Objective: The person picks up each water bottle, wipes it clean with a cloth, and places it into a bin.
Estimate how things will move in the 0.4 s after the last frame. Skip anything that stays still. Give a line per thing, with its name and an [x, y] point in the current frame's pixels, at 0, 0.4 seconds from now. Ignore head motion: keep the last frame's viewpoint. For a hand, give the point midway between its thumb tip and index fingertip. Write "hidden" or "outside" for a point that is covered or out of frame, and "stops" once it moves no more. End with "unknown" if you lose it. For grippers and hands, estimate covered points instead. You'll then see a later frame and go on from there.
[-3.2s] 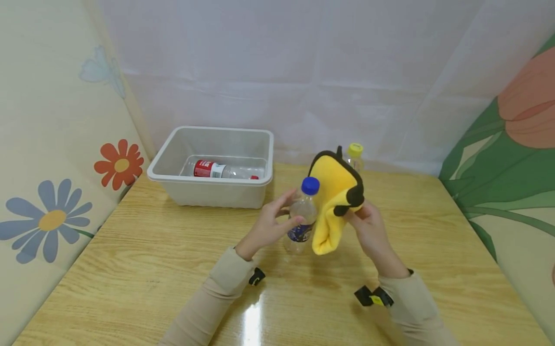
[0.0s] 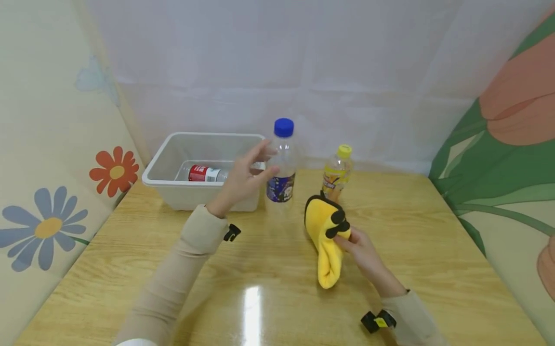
clear bottle with blue cap: [281, 167] [266, 138]
left hand: [279, 151] [262, 121]

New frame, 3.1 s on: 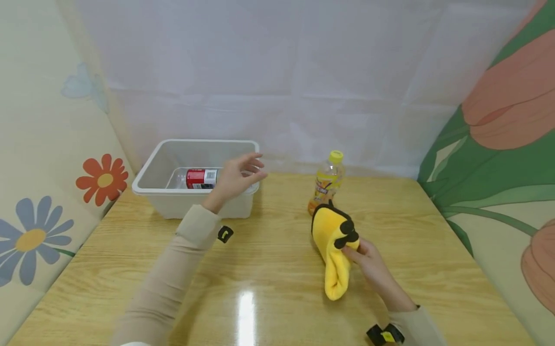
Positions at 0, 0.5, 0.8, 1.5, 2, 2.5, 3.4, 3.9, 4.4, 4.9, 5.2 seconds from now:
yellow cloth with black trim: [334, 247] [338, 248] [338, 249] [338, 250] [342, 250] [346, 247] [352, 245] [354, 239] [352, 222] [343, 210] [336, 210]
yellow-labelled bottle with yellow cap: [327, 183] [327, 183] [327, 183] [327, 184] [326, 183] [325, 184] [309, 194] [299, 210] [294, 226] stops
left hand: [269, 164] [301, 166] [312, 166] [338, 168] [338, 167] [336, 167] [322, 178] [310, 196] [305, 212] [301, 215] [301, 217]
right hand: [346, 244] [350, 245] [350, 246] [351, 248] [352, 249] [359, 248] [366, 245] [369, 241] [366, 226] [354, 218] [348, 220]

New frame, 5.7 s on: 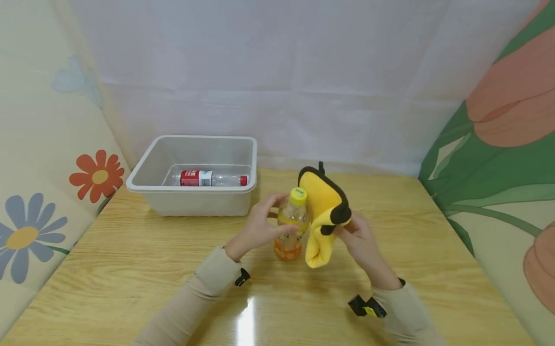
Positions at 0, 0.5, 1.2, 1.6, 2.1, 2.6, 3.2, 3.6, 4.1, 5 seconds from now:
yellow cloth with black trim: [324, 212] [319, 213] [313, 226] [310, 234] [309, 239] [320, 223] [328, 211] [329, 208] [327, 204] [318, 208]
left hand: [299, 213] [299, 212] [299, 212] [298, 211] [298, 210] [296, 209] [291, 206] [289, 208] [290, 207] [294, 209]
right hand: [334, 222] [324, 220] [318, 228] [316, 231] [315, 234] [324, 224] [337, 218] [339, 214] [337, 214] [325, 213]

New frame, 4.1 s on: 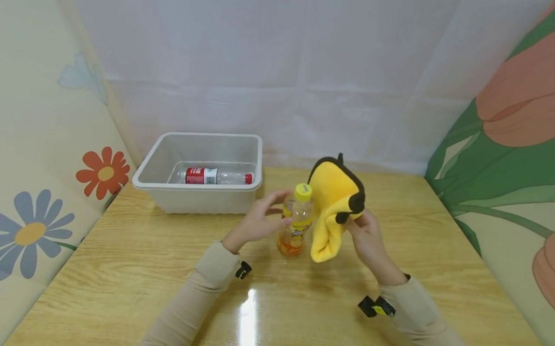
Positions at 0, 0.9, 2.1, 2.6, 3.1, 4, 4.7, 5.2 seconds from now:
yellow cloth with black trim: [334, 204] [324, 207] [315, 236] [312, 247] [319, 234] [332, 213] [326, 208] [321, 207]
right hand: [344, 214] [332, 212] [319, 231] [317, 236] [324, 231] [342, 218] [336, 216] [329, 211]

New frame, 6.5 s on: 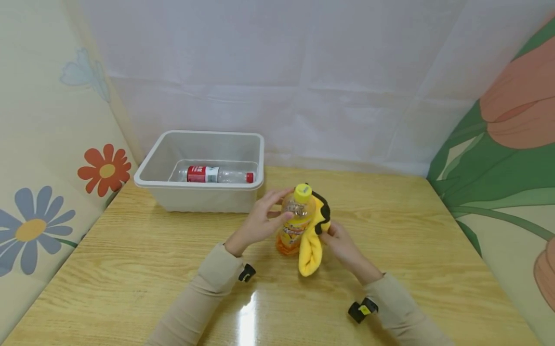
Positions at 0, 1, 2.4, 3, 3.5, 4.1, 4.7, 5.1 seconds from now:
yellow cloth with black trim: [314, 233] [324, 226] [331, 212] [323, 211] [320, 217] [314, 231] [312, 245] [319, 238]
right hand: [319, 228] [332, 227] [340, 217] [331, 218] [327, 224] [319, 232] [317, 237] [324, 234]

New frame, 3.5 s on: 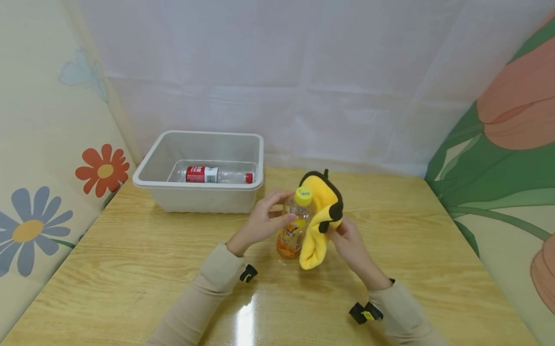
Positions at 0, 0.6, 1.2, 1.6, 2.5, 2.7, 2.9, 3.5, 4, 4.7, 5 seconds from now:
yellow cloth with black trim: [320, 217] [314, 232] [312, 245] [319, 239] [332, 221] [332, 216] [332, 212] [324, 208] [321, 214] [317, 224] [313, 239]
right hand: [327, 224] [319, 233] [317, 237] [324, 234] [342, 225] [343, 221] [343, 219] [334, 214] [329, 219] [323, 228] [318, 233]

